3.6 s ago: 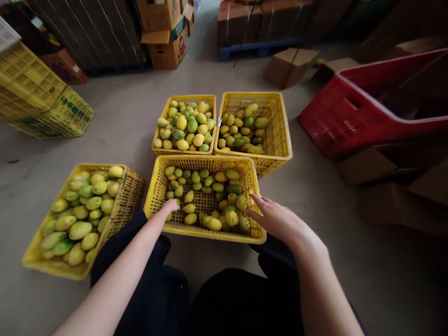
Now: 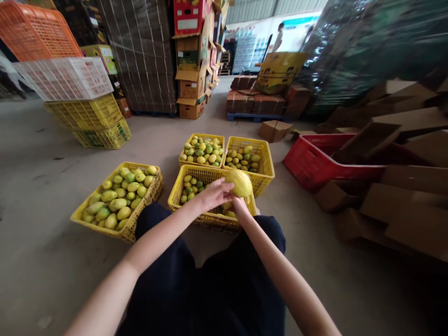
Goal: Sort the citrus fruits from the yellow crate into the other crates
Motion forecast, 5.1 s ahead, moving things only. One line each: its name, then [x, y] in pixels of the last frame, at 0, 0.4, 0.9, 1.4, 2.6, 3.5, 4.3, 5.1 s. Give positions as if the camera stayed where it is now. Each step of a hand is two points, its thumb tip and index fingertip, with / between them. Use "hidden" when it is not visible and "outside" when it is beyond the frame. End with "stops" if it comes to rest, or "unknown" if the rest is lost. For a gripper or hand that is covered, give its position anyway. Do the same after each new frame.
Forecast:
yellow lemon with green tinge: hidden [208, 167] [208, 167] [204, 167] [199, 172] stops
pear-shaped yellow-green lemon: [239, 183] [223, 174] [223, 170] [226, 176] [224, 175] [220, 176] stops
left hand: [237, 184]/[238, 180] [212, 166]/[209, 164] [205, 165]/[205, 163] [200, 160]/[206, 162] [197, 166]/[202, 164] [195, 163]/[201, 160] stops
right hand: [230, 186]/[228, 186] [225, 164]/[221, 167] [222, 161]/[222, 164] [226, 166]/[222, 169] [224, 167]/[221, 168] [220, 167]/[218, 169] stops

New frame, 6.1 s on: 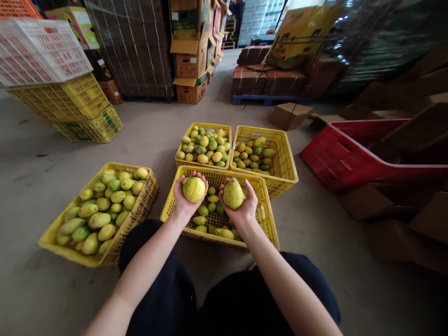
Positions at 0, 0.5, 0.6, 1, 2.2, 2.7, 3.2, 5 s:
yellow lemon with green tinge: [194, 189] [196, 192] [196, 192] [197, 191] [193, 184] [206, 191] [202, 187] hidden
pear-shaped yellow-green lemon: [233, 193] [233, 194] [233, 194] [232, 196] hidden [201, 146] hidden hidden
left hand: [186, 176]/[192, 174] [188, 177]/[192, 178] [189, 178]/[193, 178] [190, 176]/[194, 178] [188, 177]/[191, 175] [197, 182]/[202, 182] [193, 178]/[199, 178] [191, 213]/[189, 210]

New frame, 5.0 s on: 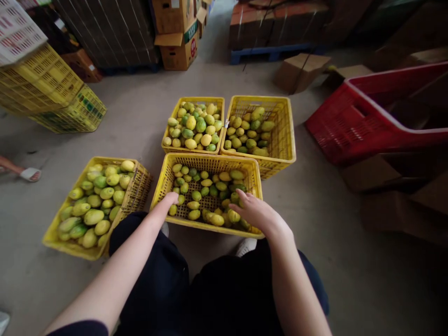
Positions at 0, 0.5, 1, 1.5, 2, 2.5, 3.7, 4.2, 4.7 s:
oval half-yellow half-green lemon: hidden hidden [197, 189] [192, 186] hidden hidden [191, 179] [183, 177] [181, 177]
large knobbed green-yellow lemon: hidden hidden hidden [228, 181] [238, 181] [235, 179] [214, 183] [205, 179] [201, 181]
left hand: [183, 200]/[182, 198] [194, 191]/[197, 190] [200, 181]/[199, 187] [201, 191]/[196, 193] unknown
right hand: [231, 204]/[237, 190] [231, 207]/[234, 196] [222, 203]/[225, 190] [219, 183]/[229, 170] [230, 182]/[239, 169] [227, 183]/[239, 167] [223, 171]/[222, 169] [215, 166]/[207, 164] [213, 167]/[200, 161]

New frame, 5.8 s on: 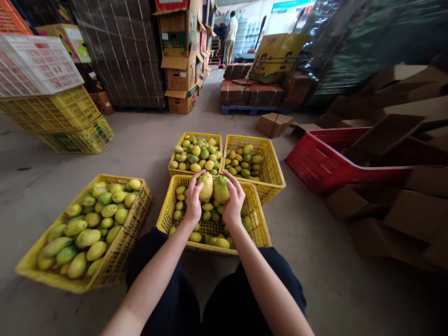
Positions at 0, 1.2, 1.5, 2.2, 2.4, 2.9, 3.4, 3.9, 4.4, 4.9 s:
oval half-yellow half-green lemon: [205, 186] [202, 190] [203, 190] [203, 184] [200, 184] [199, 189] [200, 193] [197, 188] [198, 192] [199, 193]
large knobbed green-yellow lemon: [222, 189] [224, 192] [223, 192] [233, 185] [238, 180] [231, 187] [227, 189] [231, 187] [229, 190] [228, 190]
left hand: [201, 183]/[204, 173] [196, 178]/[202, 178] [197, 177]/[204, 173] [195, 179]/[204, 173] [192, 175]/[203, 171] [196, 172]/[202, 176] [193, 180]/[200, 180] [193, 175]/[196, 174] [192, 176]/[199, 180] [195, 182]/[199, 180]
right hand: [228, 182]/[223, 174] [232, 177]/[218, 172] [229, 178]/[219, 175] [243, 177]/[236, 173] [248, 175]/[240, 171] [241, 175]/[229, 175] [236, 182]/[228, 176] [237, 177]/[231, 175] [234, 180]/[230, 174] [234, 180]/[229, 174]

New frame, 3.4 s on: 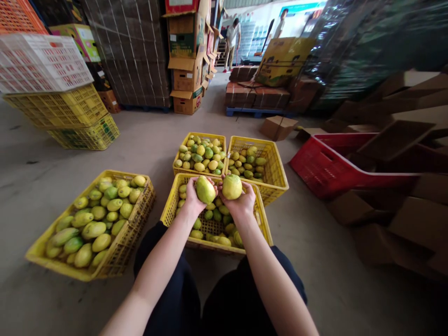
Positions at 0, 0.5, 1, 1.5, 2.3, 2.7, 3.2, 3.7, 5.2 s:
oval half-yellow half-green lemon: [205, 189] [203, 184] [203, 189] [204, 190] [203, 189] [203, 190] [204, 182] [202, 185] [203, 177]
left hand: [199, 177]/[206, 177] [199, 172]/[203, 171] [198, 173]/[205, 177] [200, 179]/[205, 177] [199, 176]/[202, 177] [197, 179]/[199, 178] [195, 177]/[202, 175] [196, 171]/[203, 174] [194, 172]/[201, 168]

